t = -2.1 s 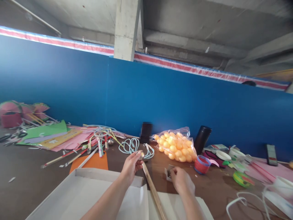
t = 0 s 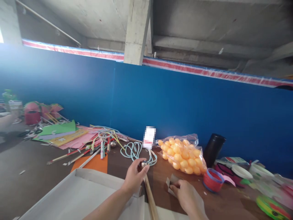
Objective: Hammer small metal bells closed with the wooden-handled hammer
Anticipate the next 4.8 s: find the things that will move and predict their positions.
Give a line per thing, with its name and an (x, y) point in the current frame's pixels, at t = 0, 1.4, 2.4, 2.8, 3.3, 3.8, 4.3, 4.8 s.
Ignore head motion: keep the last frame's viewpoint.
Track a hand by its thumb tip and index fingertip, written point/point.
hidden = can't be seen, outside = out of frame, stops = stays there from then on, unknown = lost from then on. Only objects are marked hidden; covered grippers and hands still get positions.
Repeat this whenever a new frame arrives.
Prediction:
small silver metal bell: (144, 164) (156, 178) (154, 174) (153, 172) (154, 173) stops
left hand: (148, 165)/(146, 160) (160, 180)/(161, 176) (153, 169)/(156, 168) (151, 168)/(155, 165) (152, 168)/(157, 168) (155, 171)/(157, 167) stops
right hand: (173, 185)/(173, 188) (161, 174)/(160, 175) (161, 175)/(162, 180) (163, 174)/(163, 175) (160, 175)/(159, 175) (161, 176)/(160, 177) stops

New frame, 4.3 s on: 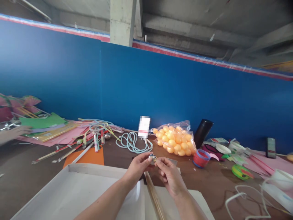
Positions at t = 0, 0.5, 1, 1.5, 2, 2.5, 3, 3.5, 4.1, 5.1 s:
small silver metal bell: (152, 159) (152, 160) (153, 160) (153, 160) (151, 161) (152, 160) (141, 152) (139, 149) (136, 147) (136, 146)
wooden-handled hammer: (152, 191) (152, 191) (152, 191) (152, 191) (152, 191) (152, 191) (146, 178) (149, 175) (154, 163) (155, 161)
left hand: (152, 157)/(154, 153) (152, 158)/(154, 154) (152, 158)/(154, 155) (153, 158)/(154, 155) (154, 159)/(155, 156) (154, 160)/(155, 156) (142, 148)/(141, 147) (140, 147)/(140, 146) (135, 145)/(135, 145) (135, 144)/(134, 143)
right hand: (159, 160)/(158, 163) (159, 161)/(158, 163) (158, 161)/(158, 164) (158, 161)/(158, 164) (157, 161)/(156, 163) (157, 161)/(158, 164) (150, 181)/(152, 179) (153, 180)/(150, 180) (154, 169)/(153, 159) (157, 169)/(158, 153)

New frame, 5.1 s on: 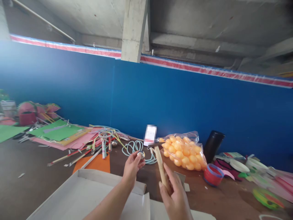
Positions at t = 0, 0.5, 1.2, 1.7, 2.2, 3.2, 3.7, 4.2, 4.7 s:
wooden-handled hammer: (162, 172) (161, 173) (159, 173) (157, 175) (159, 174) stops

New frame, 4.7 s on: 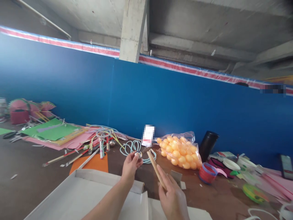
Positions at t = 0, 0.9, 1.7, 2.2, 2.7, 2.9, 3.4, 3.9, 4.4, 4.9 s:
wooden-handled hammer: (158, 174) (159, 174) (160, 174) (164, 174) (167, 175) (167, 175) (167, 175) (166, 185) (169, 196) (169, 196)
left hand: (139, 153)/(138, 152) (139, 153)/(138, 152) (139, 153)/(138, 153) (139, 154)/(138, 153) (139, 154)/(138, 153) (139, 154)/(138, 153) (138, 153)/(137, 152) (139, 154)/(138, 153) (142, 156)/(141, 154) (144, 157)/(142, 154)
right hand: (164, 184)/(160, 166) (164, 185)/(159, 167) (164, 184)/(160, 166) (165, 185)/(159, 166) (164, 185)/(159, 166) (163, 185)/(159, 166) (165, 186)/(160, 167) (165, 184)/(161, 178) (175, 179)/(174, 181) (175, 179)/(174, 183)

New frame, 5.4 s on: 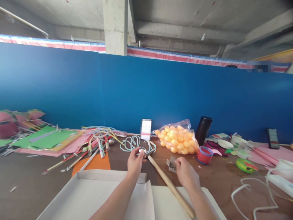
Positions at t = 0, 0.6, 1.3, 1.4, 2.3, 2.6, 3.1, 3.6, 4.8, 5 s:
small silver metal bell: (142, 152) (144, 153) (157, 161) stops
left hand: (143, 149)/(142, 148) (145, 151)/(144, 148) (155, 158)/(157, 156) (155, 158)/(158, 156) (156, 161)/(158, 154) (157, 161)/(158, 155) stops
right hand: (177, 161)/(177, 164) (167, 159)/(165, 161) (167, 159)/(165, 158) (166, 159)/(165, 159) (163, 161)/(162, 163) (164, 160)/(163, 164) (165, 161)/(164, 165) (165, 161)/(164, 165) (165, 163)/(164, 163) (164, 162)/(163, 162)

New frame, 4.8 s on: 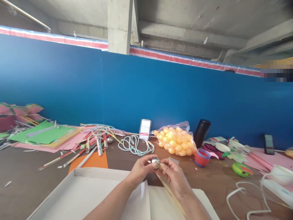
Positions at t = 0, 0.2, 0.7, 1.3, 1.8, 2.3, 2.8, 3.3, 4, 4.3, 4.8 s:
small silver metal bell: (156, 163) (155, 162) (155, 163) (156, 162) (155, 163) (148, 154) (141, 150) (138, 149) stops
wooden-handled hammer: (166, 185) (166, 185) (166, 185) (166, 185) (166, 185) (159, 174) (159, 169) (153, 165) (155, 166) (155, 166) (157, 164)
left hand: (156, 164)/(158, 156) (156, 163)/(157, 156) (156, 163)/(157, 156) (155, 164)/(157, 156) (157, 165)/(157, 156) (147, 154)/(148, 149) (140, 149)/(140, 147) stops
right hand: (163, 163)/(162, 164) (162, 162)/(161, 163) (162, 162)/(161, 165) (162, 163)/(162, 166) (161, 163)/(163, 166) (161, 175)/(161, 174) (159, 172)/(159, 173) (155, 171)/(153, 162) stops

